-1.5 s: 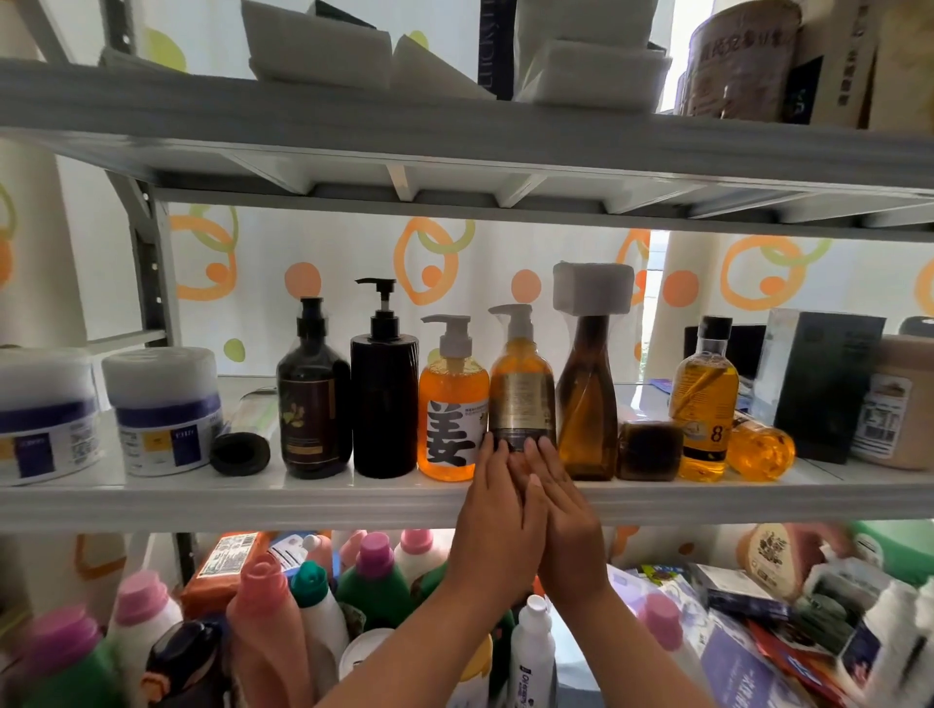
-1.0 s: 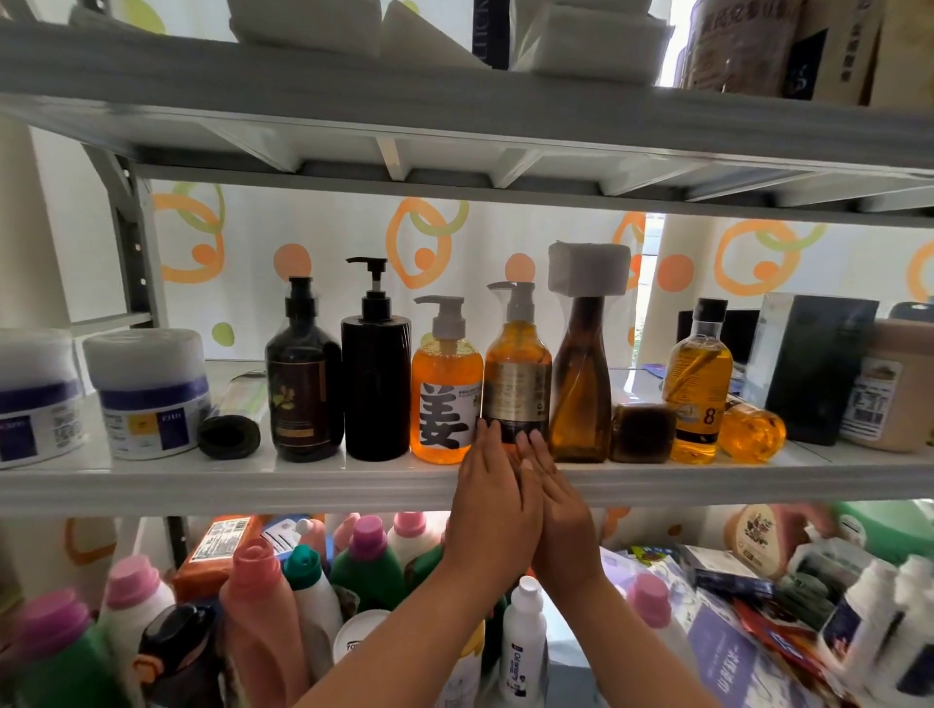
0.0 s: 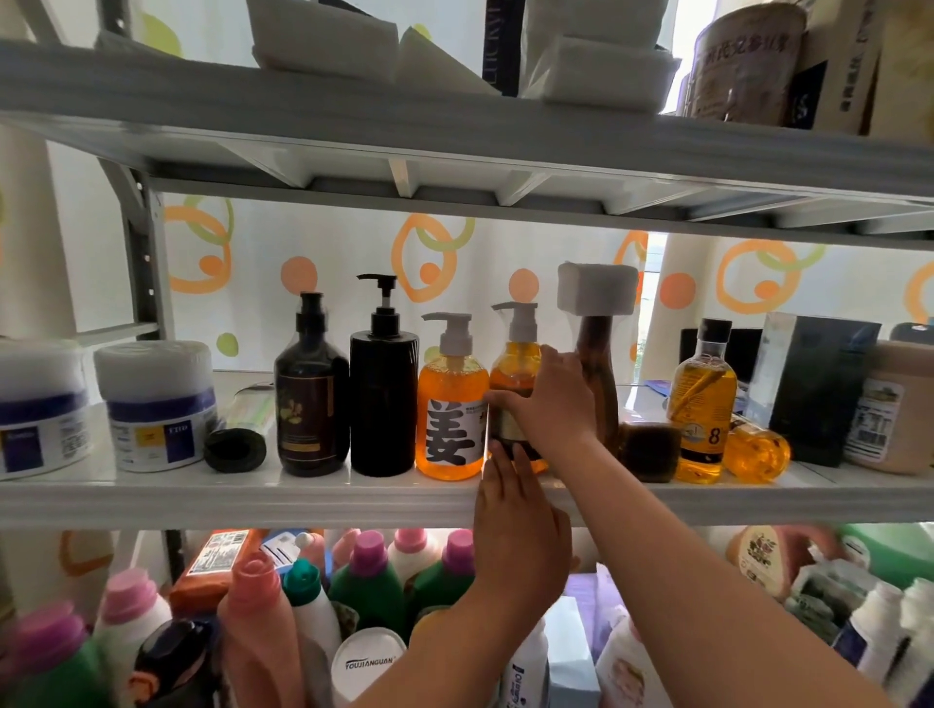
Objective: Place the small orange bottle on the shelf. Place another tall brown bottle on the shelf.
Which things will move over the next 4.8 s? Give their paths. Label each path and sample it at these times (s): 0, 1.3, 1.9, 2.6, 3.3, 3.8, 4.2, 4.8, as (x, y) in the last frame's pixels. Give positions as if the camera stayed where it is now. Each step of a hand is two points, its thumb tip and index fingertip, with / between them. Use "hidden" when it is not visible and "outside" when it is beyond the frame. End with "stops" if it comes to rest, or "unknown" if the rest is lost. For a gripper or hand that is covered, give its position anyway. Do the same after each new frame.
tall brown bottle with foam-wrapped top: (649, 450) (649, 450) (649, 450) (649, 450) (648, 421) (647, 403) (655, 396) (655, 392)
left hand: (551, 488)/(510, 434) (523, 462)/(523, 447) (523, 465)/(526, 460) (537, 468)/(551, 462) (682, 434)/(660, 400) (719, 458)/(652, 397) (745, 523)/(671, 435) (740, 531)/(684, 447)
right hand: (483, 385)/(536, 345) (515, 329)/(525, 341) (517, 334)/(540, 318) (526, 352)/(547, 332) (627, 448)/(632, 402) (634, 452)/(638, 412) (657, 467)/(654, 439) (651, 500)/(653, 458)

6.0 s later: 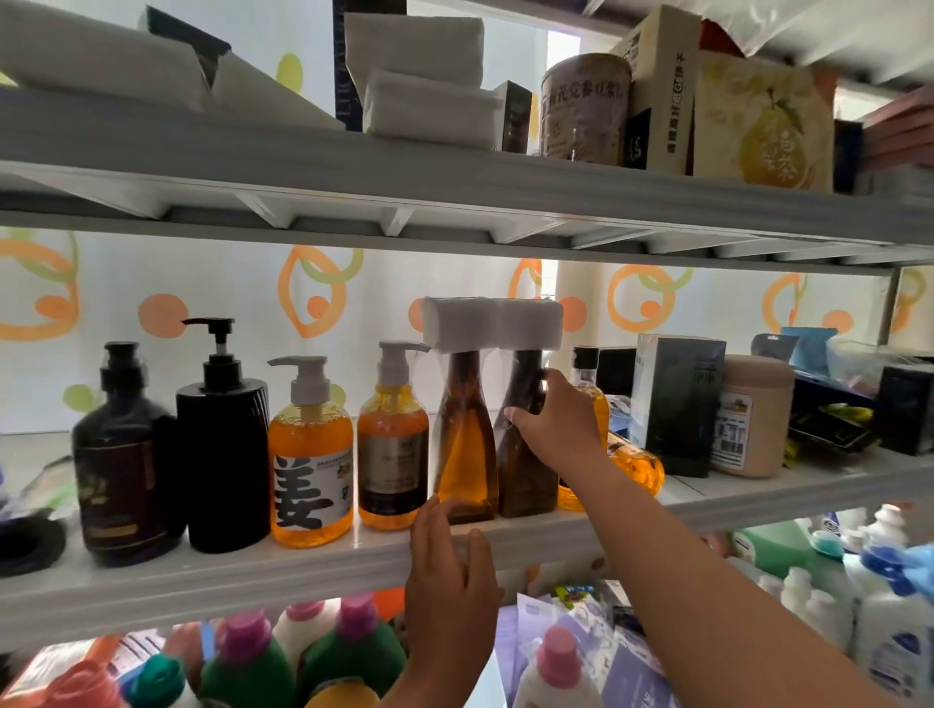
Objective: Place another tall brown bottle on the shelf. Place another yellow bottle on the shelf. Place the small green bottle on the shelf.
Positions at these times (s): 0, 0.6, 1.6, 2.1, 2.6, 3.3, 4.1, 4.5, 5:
yellow number 8 bottle with black cap: (636, 467) (636, 467) (633, 450) (633, 423) (634, 425) (635, 429) (631, 432) (631, 432) hidden
left hand: (472, 522)/(466, 495) (601, 532)/(584, 480) (677, 499)/(641, 444) (681, 525)/(657, 469) (666, 512)/(651, 471) (674, 529)/(653, 492) (395, 578)/(405, 550) (53, 583)/(73, 556) outside/(6, 507)
right hand: (507, 401)/(533, 372) (624, 458)/(646, 423) (627, 458)/(635, 451) (635, 485)/(659, 457) (641, 479)/(646, 470) (629, 483)/(646, 473) (614, 496)/(647, 482) (212, 602)/(206, 583) outside

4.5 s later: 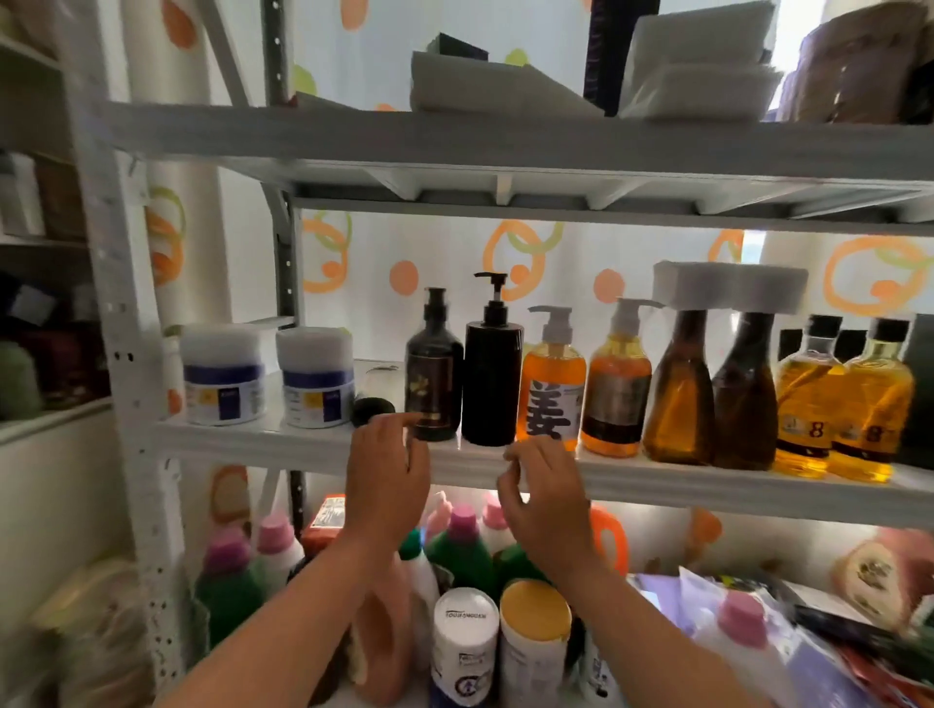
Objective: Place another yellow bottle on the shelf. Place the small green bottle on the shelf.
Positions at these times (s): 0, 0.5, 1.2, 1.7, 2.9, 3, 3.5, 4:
small green pump bottle: (374, 403) (374, 403) (369, 396) (369, 383) (371, 362) stops
white jar with blue label: (317, 377) (317, 377) (317, 377) (306, 371) (298, 370) stops
left hand: (417, 433)/(422, 420) (363, 439)/(372, 389) (350, 399)/(332, 368) (338, 397)/(291, 374) (391, 382)/(373, 389) (392, 383)/(375, 387) (392, 385)/(357, 358) (394, 388)/(362, 363)
right hand: (505, 467)/(502, 454) (366, 460)/(363, 399) (377, 422)/(367, 401) (338, 410)/(352, 380) (350, 421)/(353, 395) (348, 425)/(359, 395) (352, 437)/(352, 397) (352, 447)/(377, 409)

